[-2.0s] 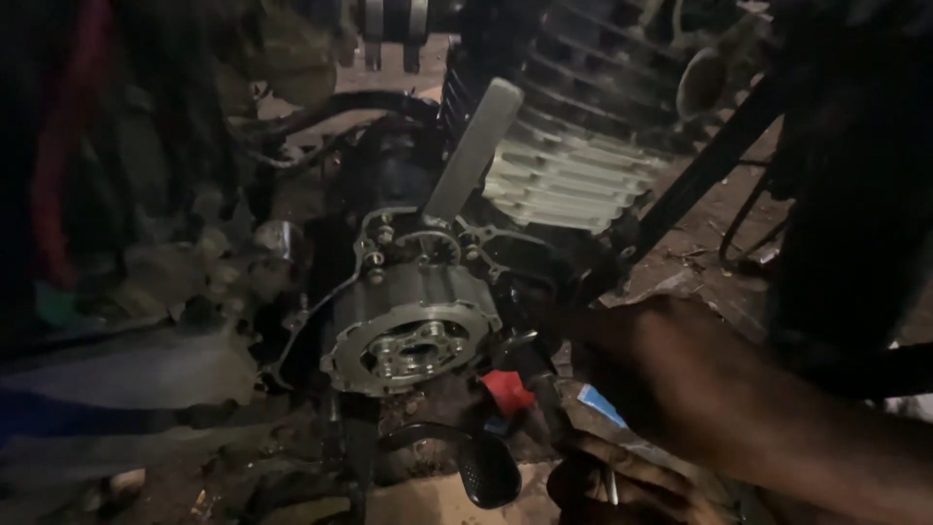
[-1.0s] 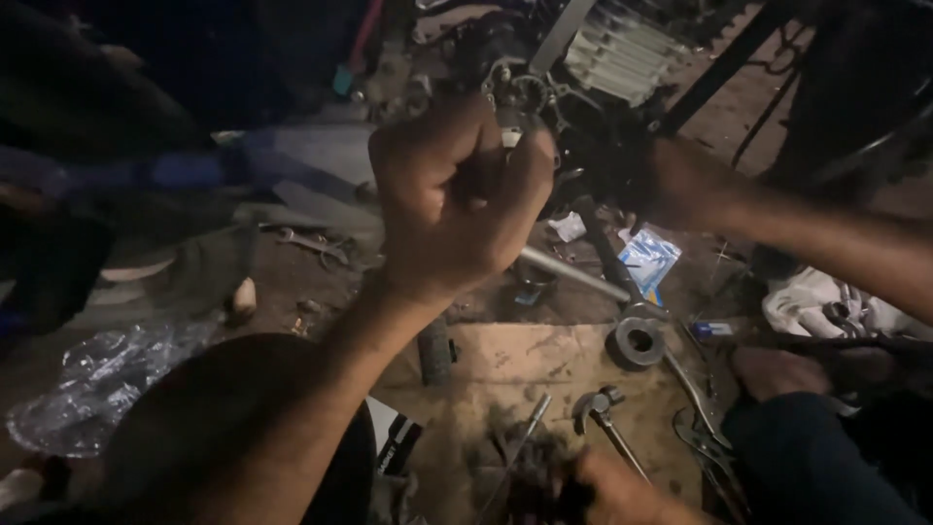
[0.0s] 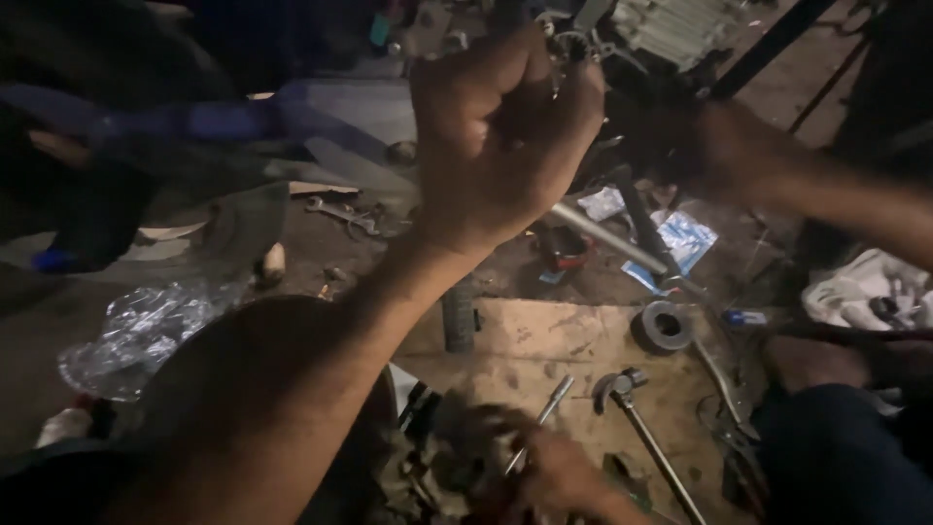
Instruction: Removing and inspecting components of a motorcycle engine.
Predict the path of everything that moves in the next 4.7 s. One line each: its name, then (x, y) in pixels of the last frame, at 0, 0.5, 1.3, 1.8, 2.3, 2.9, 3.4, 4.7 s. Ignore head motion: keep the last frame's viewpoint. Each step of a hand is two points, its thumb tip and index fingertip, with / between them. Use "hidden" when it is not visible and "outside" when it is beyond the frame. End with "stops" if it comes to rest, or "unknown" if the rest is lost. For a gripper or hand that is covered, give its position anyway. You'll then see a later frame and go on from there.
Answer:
dirty yellowish rag: (452, 464) (461, 433) (721, 258) (688, 285) (670, 300) stops
socket wrench with long steel handle: (605, 238) (614, 242) (599, 223) (599, 238) (603, 258) (597, 255) stops
left hand: (590, 65)/(533, 126) (602, 75)/(542, 136) (613, 66)/(549, 139) (608, 73)/(549, 143) (608, 81)/(537, 159) (604, 88)/(541, 162) (597, 84)/(537, 158) (595, 72)/(540, 153)
right hand: (646, 165)/(617, 127) (650, 161)/(638, 144) (675, 314)/(702, 293) (656, 324)/(678, 277) (661, 338)/(662, 270) (649, 328)/(664, 273) (655, 334)/(666, 271) (652, 328)/(669, 260)

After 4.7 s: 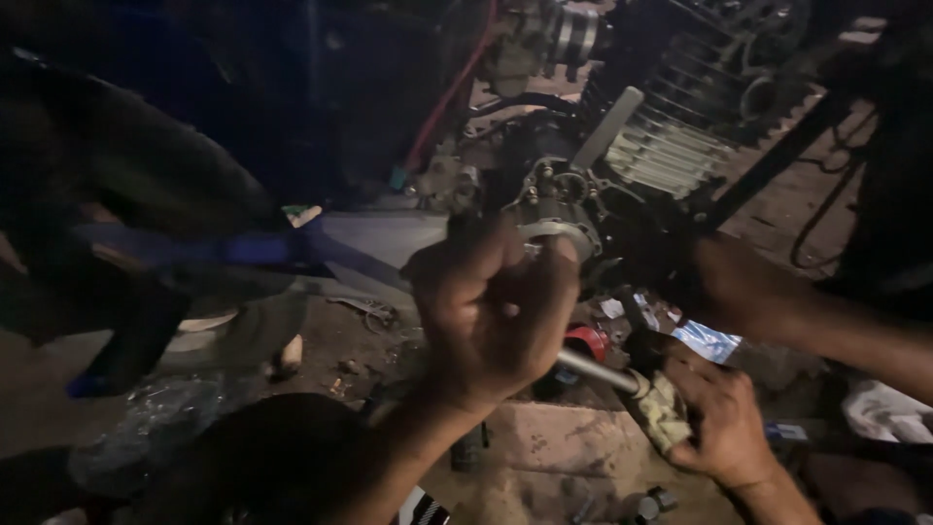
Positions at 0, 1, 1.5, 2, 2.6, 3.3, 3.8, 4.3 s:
left hand: (561, 240)/(520, 302) (559, 244)/(516, 304) (567, 249)/(522, 309) (565, 246)/(528, 302) (571, 243)/(522, 307) (559, 255)/(510, 306) (570, 260)/(519, 310) (561, 248)/(518, 306)
right hand: (659, 435)/(671, 364) (657, 437)/(669, 364) (665, 311)/(649, 268) (688, 301)/(675, 280) (669, 310)/(665, 278) (664, 310)/(635, 260) (663, 320)/(644, 266) (656, 327)/(652, 274)

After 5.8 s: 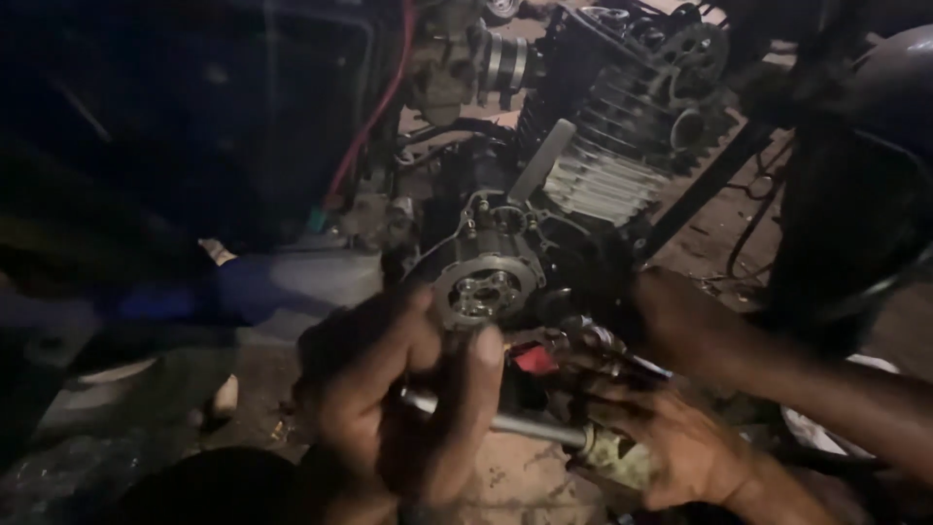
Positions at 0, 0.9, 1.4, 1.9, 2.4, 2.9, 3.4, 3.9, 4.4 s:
dirty yellowish rag: (618, 456) (594, 456) (619, 457) stops
socket wrench with long steel handle: (528, 427) (518, 432) (540, 442) (538, 436) stops
left hand: (476, 347)/(450, 369) (445, 320)/(461, 286) (508, 358)/(445, 419) (494, 335)/(447, 399) (486, 328)/(449, 394) stops
right hand: (611, 347)/(597, 292) (608, 353)/(606, 317) (602, 347)/(579, 303) (595, 355)/(570, 301) (601, 349)/(600, 313) (609, 350)/(608, 321) (602, 355)/(603, 318) (597, 352)/(595, 320) (601, 355)/(605, 326)

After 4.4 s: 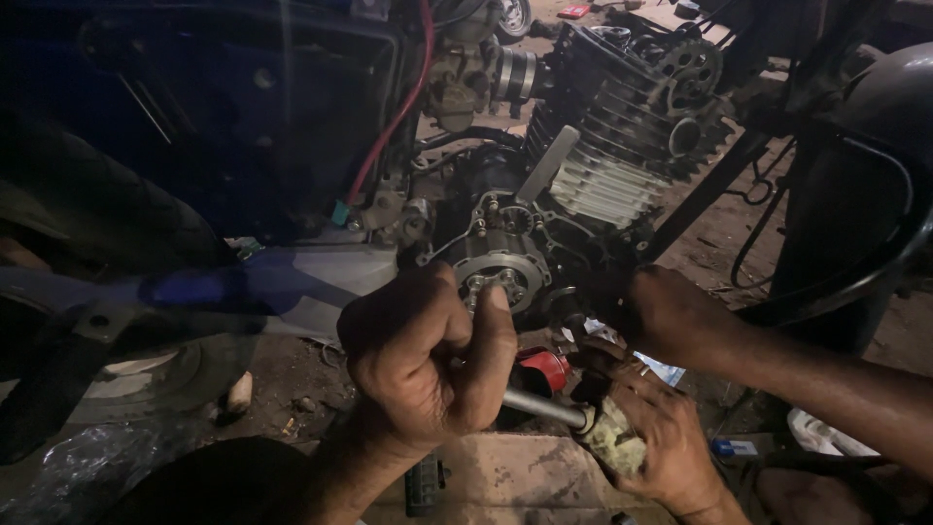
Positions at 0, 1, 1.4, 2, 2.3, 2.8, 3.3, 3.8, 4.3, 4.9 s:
dirty yellowish rag: (612, 439) (614, 437) (611, 437) (608, 444) (618, 455) (612, 458) (606, 459) (614, 416) (610, 417) (606, 415)
socket wrench with long steel handle: (538, 405) (539, 405) (536, 405) (525, 406) (540, 412) (590, 355) (528, 415) (530, 388) (527, 390) (522, 386)
left hand: (492, 291)/(458, 354) (493, 291)/(458, 349) (490, 292)/(450, 356) (482, 320)/(439, 358) (502, 311)/(445, 357) unknown
right hand: (602, 339)/(606, 312) (615, 462)/(614, 392) (615, 462)/(612, 390) (609, 469)/(592, 382) (624, 326)/(595, 288) (615, 314)/(567, 267) (619, 360)/(596, 324) (601, 432)/(612, 374) stops

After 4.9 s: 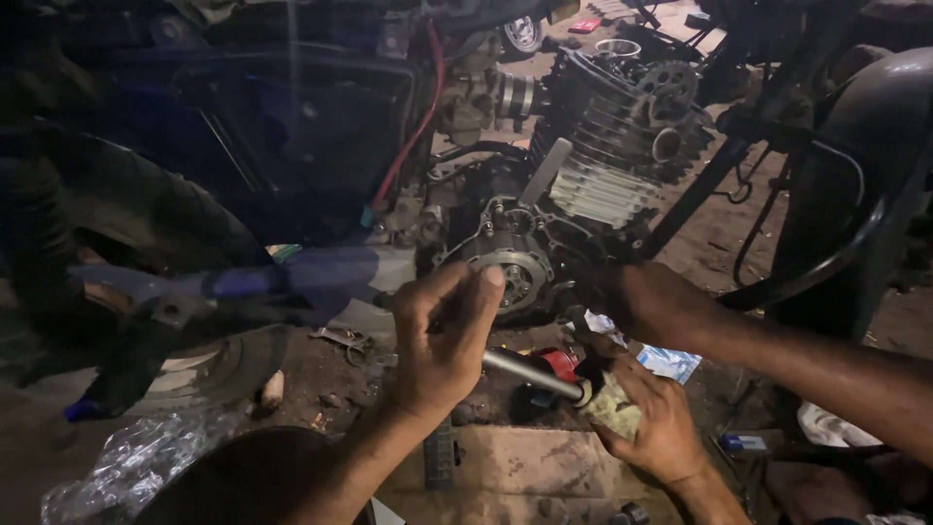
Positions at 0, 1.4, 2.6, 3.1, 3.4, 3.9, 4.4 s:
left hand: (496, 275)/(469, 328) (503, 275)/(482, 326) (501, 273)/(494, 318) (504, 275)/(489, 323) (504, 272)/(488, 323) (506, 269)/(465, 326) (507, 272)/(468, 329)

